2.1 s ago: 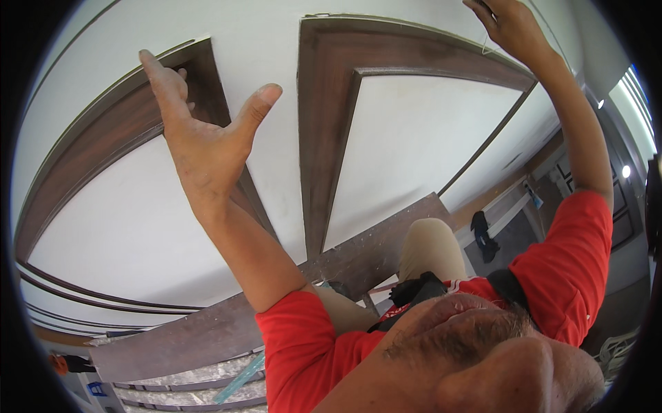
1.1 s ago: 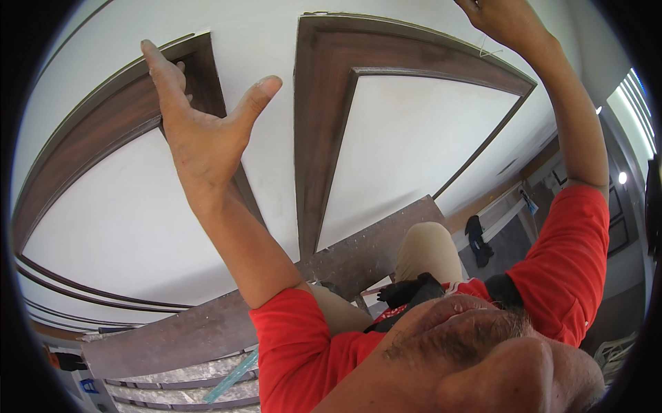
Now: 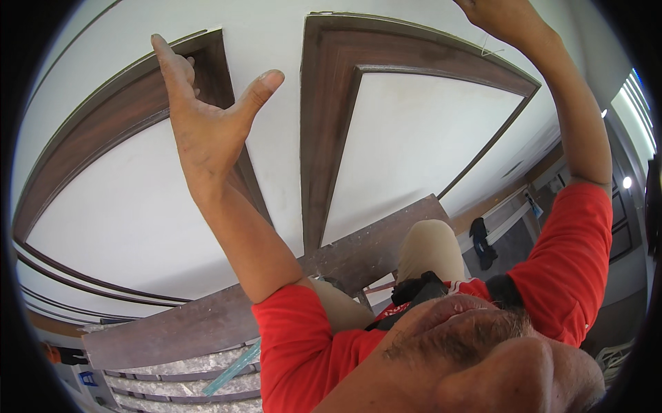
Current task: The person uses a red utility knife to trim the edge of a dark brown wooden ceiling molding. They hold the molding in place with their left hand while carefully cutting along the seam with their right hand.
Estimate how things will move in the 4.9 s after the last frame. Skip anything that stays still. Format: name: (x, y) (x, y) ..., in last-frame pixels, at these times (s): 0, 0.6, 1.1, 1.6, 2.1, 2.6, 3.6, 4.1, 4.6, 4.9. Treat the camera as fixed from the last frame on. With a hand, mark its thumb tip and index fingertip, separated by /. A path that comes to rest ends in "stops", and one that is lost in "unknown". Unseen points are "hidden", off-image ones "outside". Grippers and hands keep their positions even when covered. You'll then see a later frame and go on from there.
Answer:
red utility knife: outside outside hidden hidden hidden hidden (497, 19) (496, 7) hidden hidden
right hand: outside outside outside outside outside outside (481, 9)/outside (495, 12)/outside outside outside

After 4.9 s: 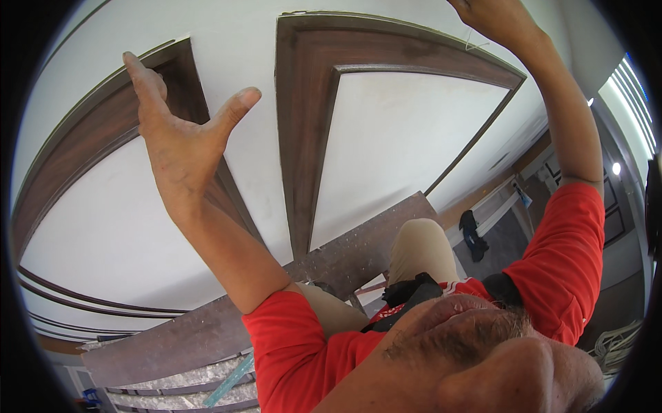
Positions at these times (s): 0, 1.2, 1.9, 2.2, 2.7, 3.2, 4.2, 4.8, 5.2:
right hand: outside outside (478, 10)/outside outside (480, 11)/outside (470, 1)/outside outside outside outside

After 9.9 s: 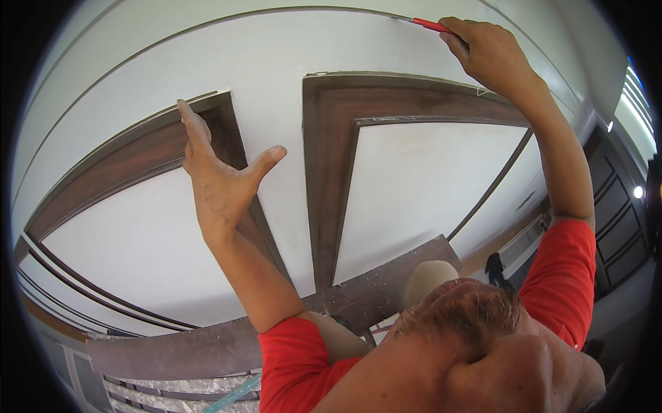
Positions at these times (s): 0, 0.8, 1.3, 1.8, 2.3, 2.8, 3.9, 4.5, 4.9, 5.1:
red utility knife: (433, 27) (473, 37) (478, 95) (392, 175) (382, 199) (392, 195) (405, 196) (401, 195) (403, 192) (403, 190)
left hand: (283, 150)/(181, 105) (274, 149)/(176, 107) (267, 136)/(180, 109) (243, 120)/(175, 114) (254, 117)/(177, 108) (253, 118)/(174, 109) (270, 112)/(181, 101) stops
right hand: (444, 33)/(445, 23) (486, 51)/(485, 42) (480, 108)/(474, 99) (395, 184)/(386, 178) (387, 213)/(379, 201) (397, 210)/(389, 198) (404, 210)/(400, 198) (401, 211)/(398, 199) (405, 201)/(400, 194) (406, 200)/(400, 192)

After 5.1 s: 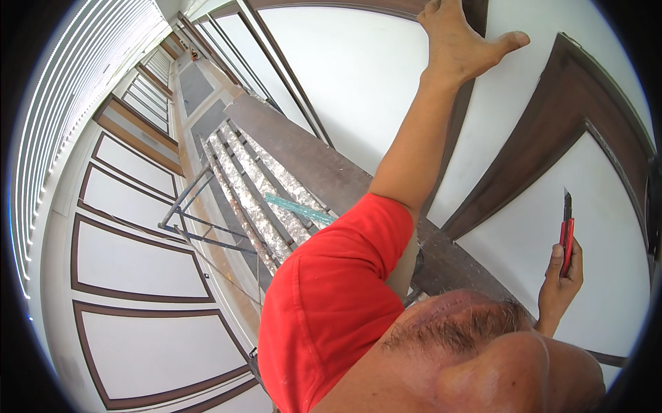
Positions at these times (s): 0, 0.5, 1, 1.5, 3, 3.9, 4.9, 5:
left hand: (524, 42)/outside (519, 38)/outside (520, 42)/outside (511, 40)/outside (487, 21)/outside (510, 37)/outside (513, 47)/outside (513, 47)/outside

